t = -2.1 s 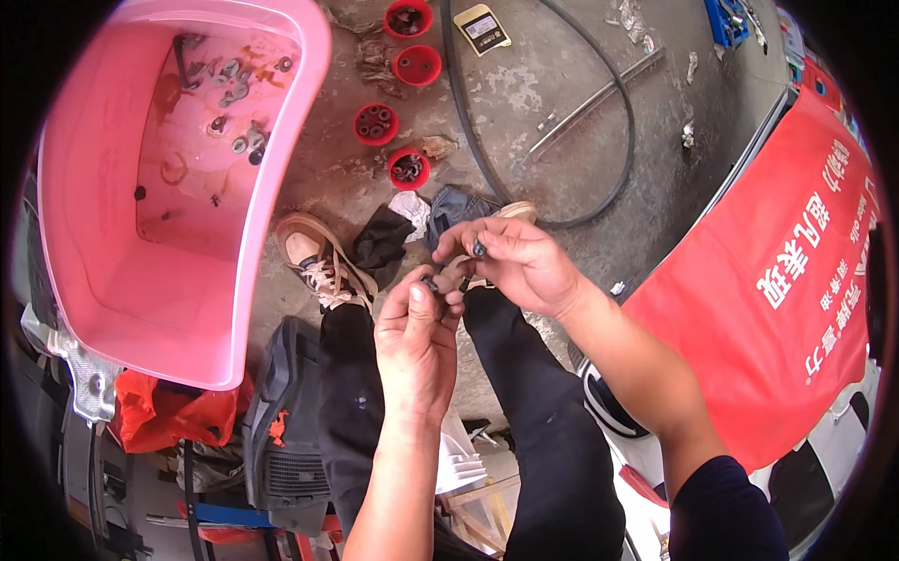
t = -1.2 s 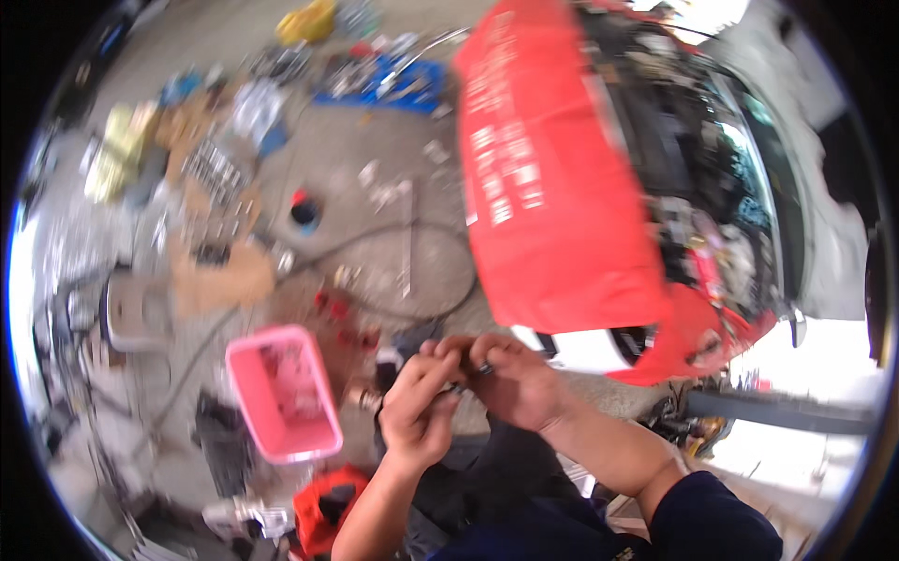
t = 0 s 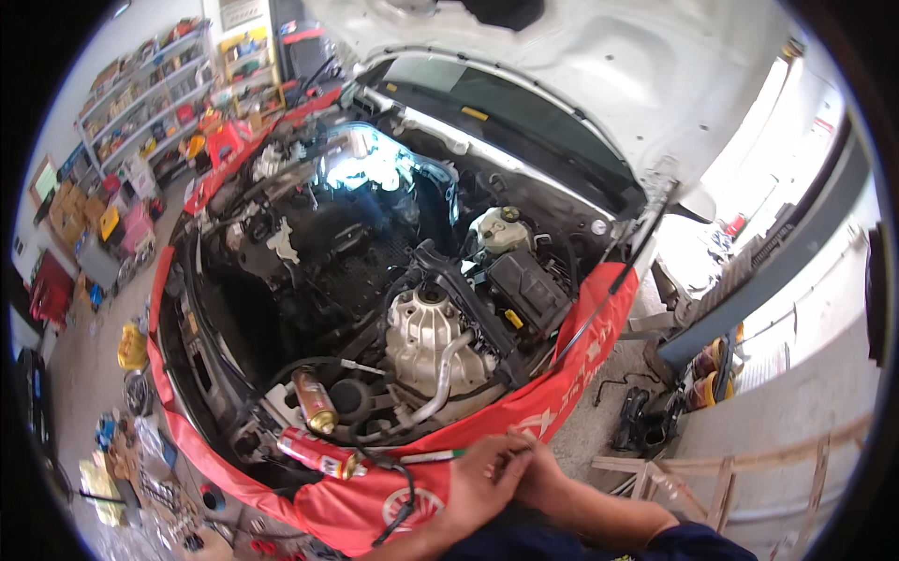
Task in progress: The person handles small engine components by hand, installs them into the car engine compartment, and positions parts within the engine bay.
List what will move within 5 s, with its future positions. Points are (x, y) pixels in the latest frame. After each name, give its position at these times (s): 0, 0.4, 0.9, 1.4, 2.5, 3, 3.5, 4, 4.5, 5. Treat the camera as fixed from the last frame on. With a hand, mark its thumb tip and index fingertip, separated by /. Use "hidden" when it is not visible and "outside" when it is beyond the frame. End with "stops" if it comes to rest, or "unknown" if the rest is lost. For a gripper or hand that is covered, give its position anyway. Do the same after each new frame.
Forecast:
work light with sheet-metal shade and flat arm: (334, 144) (334, 144) (334, 144) (334, 144) (350, 161) (361, 182) (358, 173) stops
left hand: (523, 456)/(521, 444) (415, 219)/(415, 222) (446, 234)/(446, 236) (326, 175)/(331, 181) (278, 147)/(277, 149) (293, 151)/(292, 148) (280, 160)/(275, 156) (430, 239)/(431, 237) (456, 230)/(450, 231) (456, 237)/(450, 235)
right hand: (522, 426)/(500, 437) (504, 233)/(511, 247) (513, 251)/(524, 259) (512, 253)/(521, 260) stops

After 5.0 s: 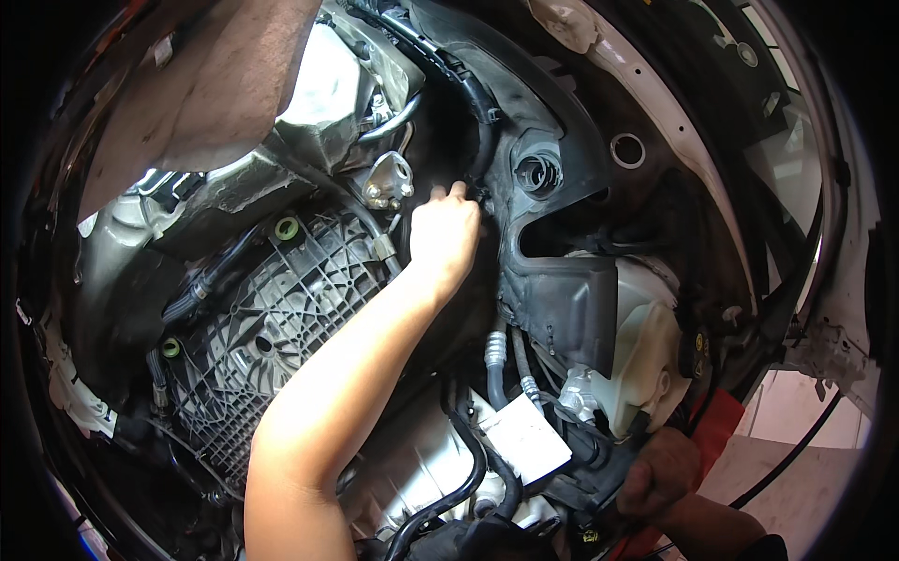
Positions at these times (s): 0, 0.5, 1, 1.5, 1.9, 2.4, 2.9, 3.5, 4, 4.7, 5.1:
left hand: (476, 229)/(462, 222) (475, 224)/(460, 218) (464, 229)/(456, 220) (462, 230)/(454, 217) (466, 231)/(453, 221) (439, 219)/(436, 211) (425, 206)/(435, 189) (427, 193)/(432, 176) (426, 192)/(427, 173) (467, 224)/(456, 212) (467, 228)/(458, 209)
right hand: (637, 463)/(646, 467) (630, 464)/(643, 468) (623, 465)/(640, 471) (620, 465)/(635, 470) (616, 464)/(635, 469) (610, 471)/(633, 478) (599, 463)/(621, 470) (597, 448)/(614, 456) (593, 449)/(607, 452) (619, 447)/(634, 461) (619, 448)/(635, 461)

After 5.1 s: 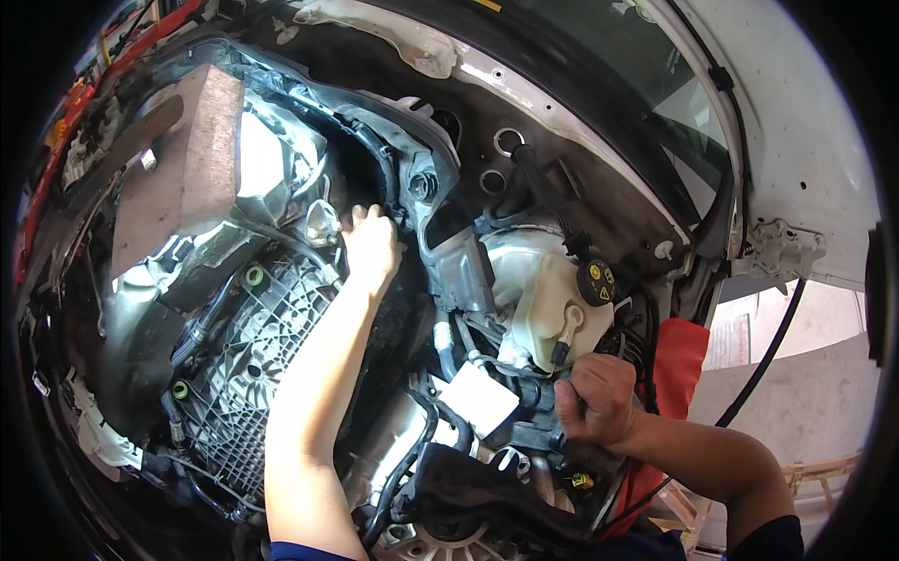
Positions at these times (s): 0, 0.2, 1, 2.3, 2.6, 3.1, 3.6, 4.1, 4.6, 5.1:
left hand: (398, 248)/(386, 235) (401, 249)/(387, 236) (398, 239)/(396, 233) (324, 412)/(326, 389) unknown
right hand: (559, 385)/(579, 394) (560, 387)/(580, 395) (572, 383)/(590, 393) (546, 369)/(561, 375) (534, 339)/(547, 345) (597, 482)/(570, 445) outside unknown

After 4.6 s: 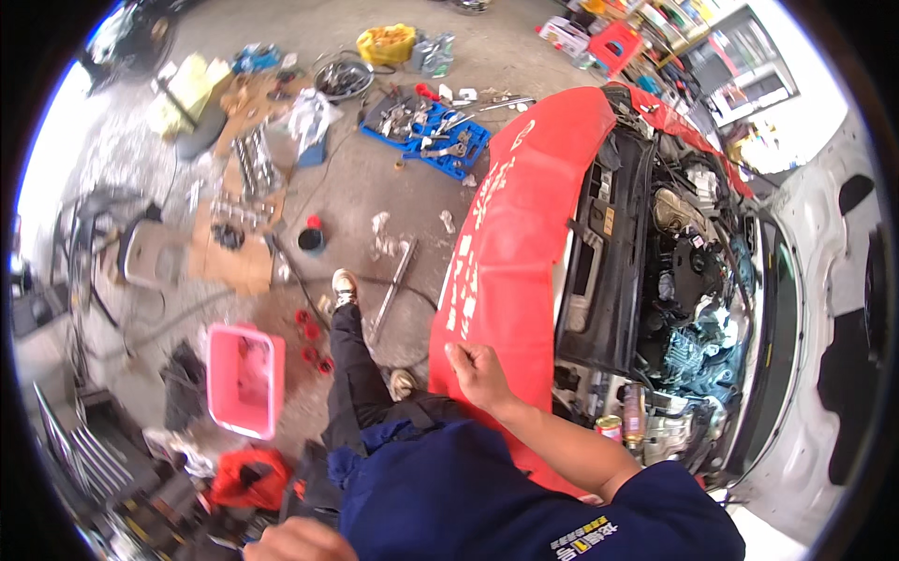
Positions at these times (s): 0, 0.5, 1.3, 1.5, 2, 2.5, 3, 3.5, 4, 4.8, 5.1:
long silver socket extension bar: (461, 122) (461, 122) (461, 122) (461, 122) (461, 122) (459, 123) (412, 108) (373, 109) (398, 106) hidden hidden
black socket: hidden hidden hidden hidden (447, 145) (447, 146) (409, 134) (420, 145) (442, 146) hidden hidden
left hand: outside (369, 147)/(381, 128) (385, 73)/(385, 78) (397, 119)/(395, 124) (410, 152)/(412, 156) (406, 147)/(408, 150) (408, 137)/(411, 136) (369, 127)/(373, 126) (400, 127)/(400, 131) (409, 210)/(395, 215) (325, 410)/(319, 411)
right hand: (450, 345)/(462, 367) (393, 123)/(370, 134) (422, 102)/(416, 109) (446, 136)/(443, 142) (434, 156)/(435, 160) (441, 145)/(448, 150) (406, 131)/(407, 134) (413, 145)/(412, 151) (432, 145)/(436, 152) (356, 217)/(370, 216) (311, 425)/(345, 420)

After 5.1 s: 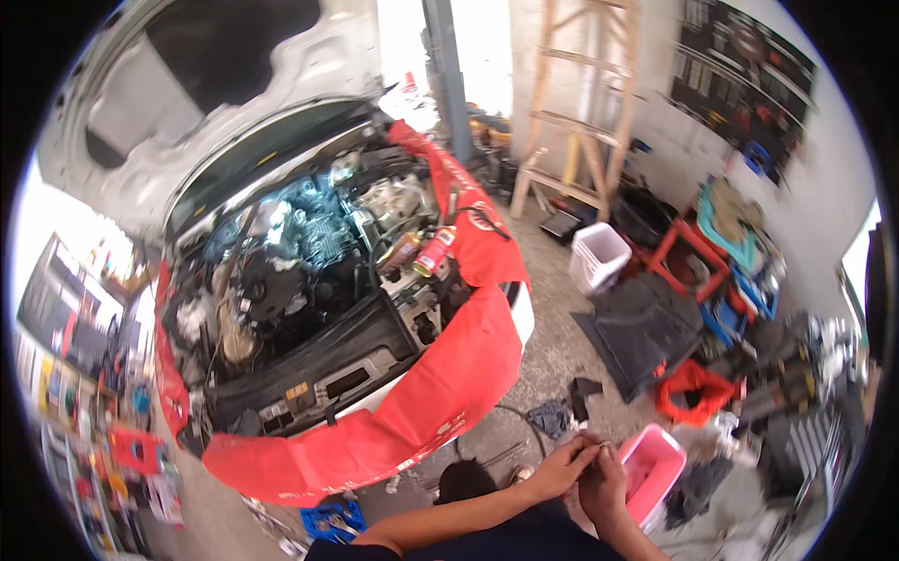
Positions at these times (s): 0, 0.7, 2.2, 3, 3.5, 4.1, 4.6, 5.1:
left hand: (593, 450)/(597, 448) (478, 204)/(480, 201) (319, 221)/(315, 224) stops
right hand: (608, 446)/(586, 436) (550, 217)/(556, 226) (377, 167)/(384, 169) (376, 170)/(383, 171) (377, 171)/(383, 172) (380, 166)/(386, 167) (369, 166)/(370, 167) (321, 219)/(327, 222)

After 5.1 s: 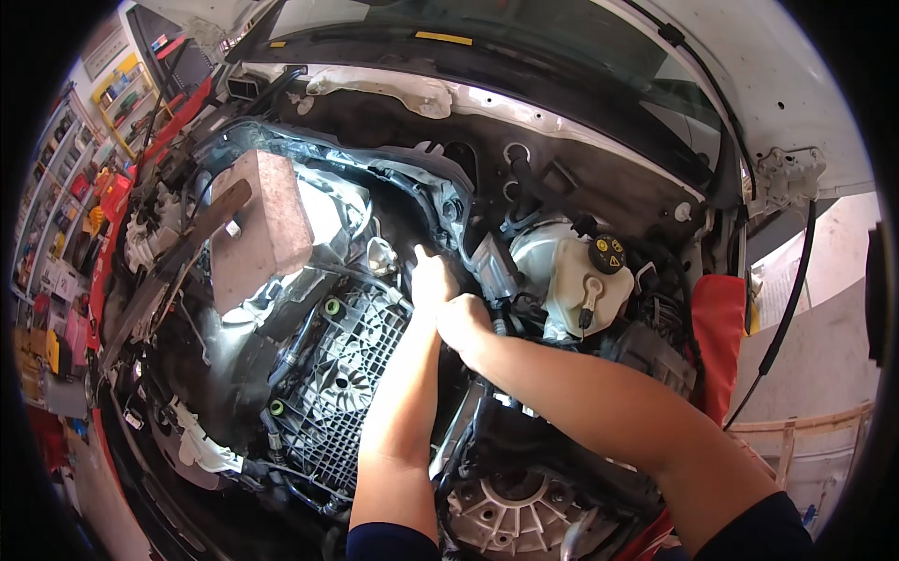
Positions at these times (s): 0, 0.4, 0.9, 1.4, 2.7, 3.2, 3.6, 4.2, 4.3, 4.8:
right hand: (440, 305)/(448, 317) (441, 275)/(447, 272) (447, 271)/(447, 263) (439, 274)/(433, 270) (444, 274)/(439, 270) (445, 269)/(444, 268) (445, 270)/(437, 271) stops

